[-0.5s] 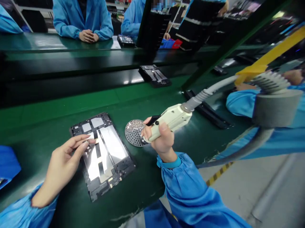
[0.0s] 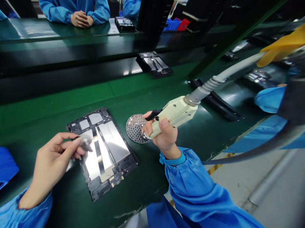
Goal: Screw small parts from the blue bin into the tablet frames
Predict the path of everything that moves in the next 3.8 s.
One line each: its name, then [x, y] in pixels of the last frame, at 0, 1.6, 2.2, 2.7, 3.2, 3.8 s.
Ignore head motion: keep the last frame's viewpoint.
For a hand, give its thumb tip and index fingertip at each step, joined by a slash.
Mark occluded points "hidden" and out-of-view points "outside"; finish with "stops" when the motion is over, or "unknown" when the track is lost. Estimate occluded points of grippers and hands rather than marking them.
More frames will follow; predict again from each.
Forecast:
cream electric screwdriver: [173, 116] hidden [170, 135] [168, 133] [73, 93] [54, 97]
small black and silver part: [76, 138] [67, 129] [73, 125] [76, 125] [82, 125] [85, 124]
left hand: [84, 137]/[79, 138] [63, 129]/[66, 126] [67, 126]/[71, 127] [71, 126]/[73, 125] [78, 124]/[81, 125] [81, 123]/[85, 123]

